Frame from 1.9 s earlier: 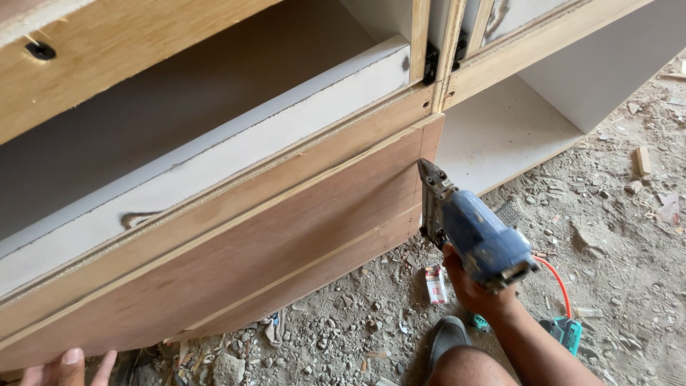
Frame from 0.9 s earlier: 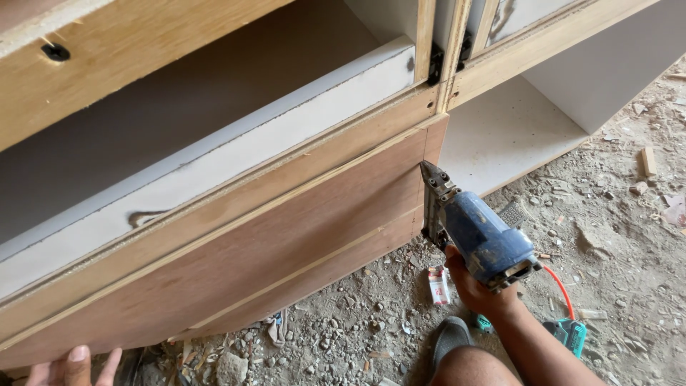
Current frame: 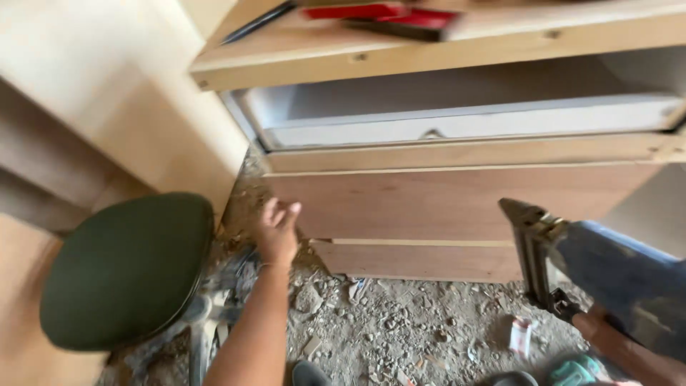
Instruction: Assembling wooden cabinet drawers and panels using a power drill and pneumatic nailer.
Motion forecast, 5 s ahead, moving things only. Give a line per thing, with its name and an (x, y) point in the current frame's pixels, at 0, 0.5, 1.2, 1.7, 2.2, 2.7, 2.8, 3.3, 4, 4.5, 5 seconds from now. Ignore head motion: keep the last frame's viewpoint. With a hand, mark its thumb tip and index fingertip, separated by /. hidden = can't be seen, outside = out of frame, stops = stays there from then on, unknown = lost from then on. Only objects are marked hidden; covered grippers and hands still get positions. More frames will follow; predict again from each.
blue pneumatic nailer: (600, 273) (401, 269) (338, 265) (338, 262) (338, 261) (341, 262) (341, 262) (346, 266) (363, 283) (374, 288) (348, 283)
drawer with reddish plywood front: (439, 204) (441, 214) (399, 215) (398, 215) (396, 214) (399, 213) (399, 213) (400, 213) (408, 208) stops
left hand: (296, 208)/(282, 197) (314, 207)/(317, 203) (308, 224)/(325, 215) (310, 222)/(326, 213) (310, 220)/(327, 212) (313, 220)/(329, 213) (313, 221)/(329, 213) (315, 222)/(331, 216) (312, 233)/(317, 219) (323, 260)/(325, 237) (330, 250)/(344, 243)
right hand: (578, 318)/(594, 313) (376, 302)/(382, 291) (322, 282)/(328, 269) (323, 282)/(328, 268) (323, 282)/(327, 269) (327, 282)/(332, 269) (327, 281)/(332, 268) (331, 285)/(338, 277) (343, 300)/(348, 299) (354, 307)/(359, 309) (333, 305)/(337, 296)

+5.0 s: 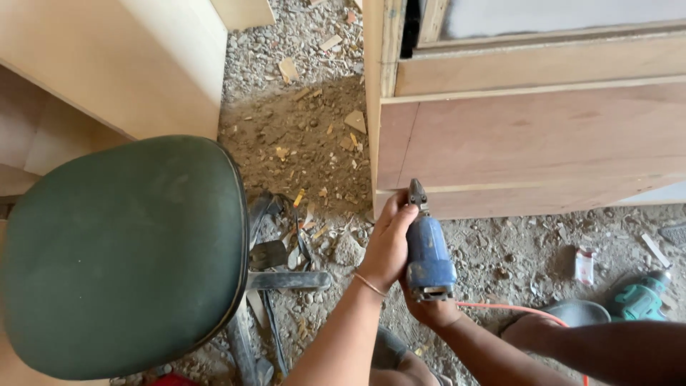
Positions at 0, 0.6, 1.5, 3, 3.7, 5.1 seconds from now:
blue pneumatic nailer: (428, 247) (424, 240) (423, 240) (426, 241) (428, 240) (441, 237)
left hand: (414, 207)/(423, 196) (411, 203)/(416, 190) (412, 204)/(412, 190) (414, 206)/(415, 192) (413, 199)/(417, 187) (424, 193)/(422, 173)
right hand: (398, 274)/(402, 262) (399, 266)/(401, 251) (398, 269)/(401, 253) (403, 271)/(406, 252) (401, 266)/(402, 249) (409, 262)/(414, 245)

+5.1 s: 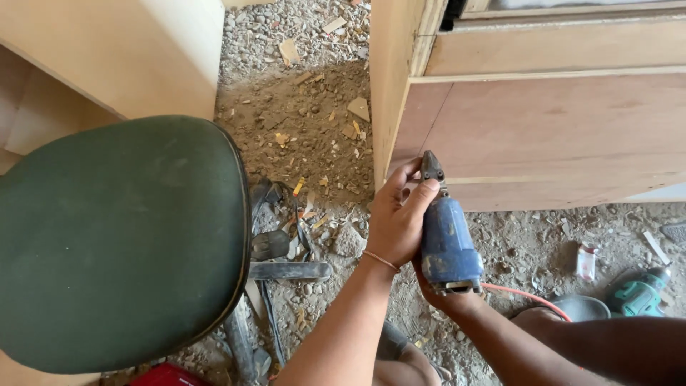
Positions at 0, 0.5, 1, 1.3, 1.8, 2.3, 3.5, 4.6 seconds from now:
blue pneumatic nailer: (447, 231) (445, 225) (444, 225) (445, 228) (448, 229) outside outside (666, 216)
left hand: (434, 184)/(431, 163) (432, 176)/(435, 163) (429, 177)/(431, 161) (430, 180)/(432, 166) (434, 176)/(435, 164) (580, 230)/(548, 195) (680, 193)/outside (651, 188)/(659, 166)
right hand: (412, 256)/(417, 239) (411, 251)/(413, 241) (409, 248)/(412, 233) (411, 251)/(412, 233) (415, 253)/(417, 234) (660, 289)/(660, 295) (644, 236)/(645, 226) (626, 231)/(634, 216)

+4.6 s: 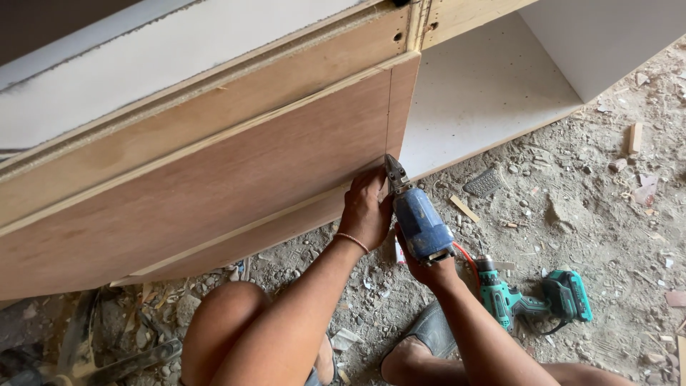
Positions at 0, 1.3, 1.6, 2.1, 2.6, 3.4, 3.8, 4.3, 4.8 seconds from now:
blue pneumatic nailer: (418, 214) (425, 216) (425, 215) (428, 216) (433, 214) (465, 210) (598, 265) (553, 299) (553, 299)
drawer with reddish plywood front: (220, 191) (220, 191) (220, 191) (220, 191) (220, 191) (220, 191) (220, 191) (217, 211) (241, 204)
left hand: (391, 194)/(391, 169) (393, 195)/(395, 159) (394, 192)/(392, 161) (393, 193)/(395, 159) (397, 188)/(395, 153) (421, 187)/(413, 143) outside outside outside
right hand: (398, 235)/(401, 218) (402, 233)/(407, 213) (402, 233)/(404, 218) (403, 233)/(407, 214) (403, 234)/(413, 209) (432, 227)/(442, 218) (608, 289)/(600, 272) (507, 249)/(518, 202) (412, 151)/(434, 118)

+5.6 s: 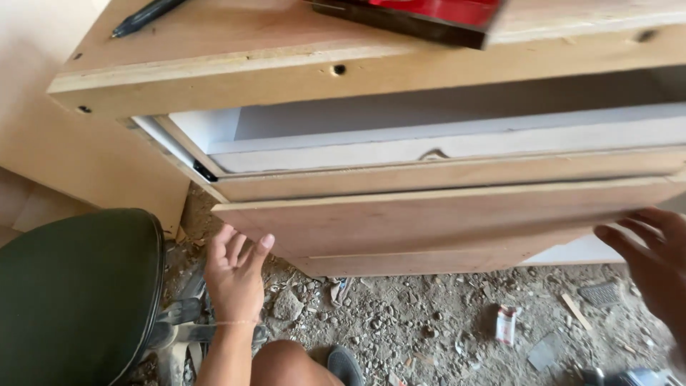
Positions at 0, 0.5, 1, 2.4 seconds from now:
drawer with reddish plywood front: (445, 222) (426, 225) (442, 228) (423, 225)
thin wooden spacer strip: (402, 254) hidden hidden (390, 261)
left hand: (269, 240)/(244, 222) (271, 233)/(249, 219) (305, 227)/(286, 220) (313, 268)/(308, 271)

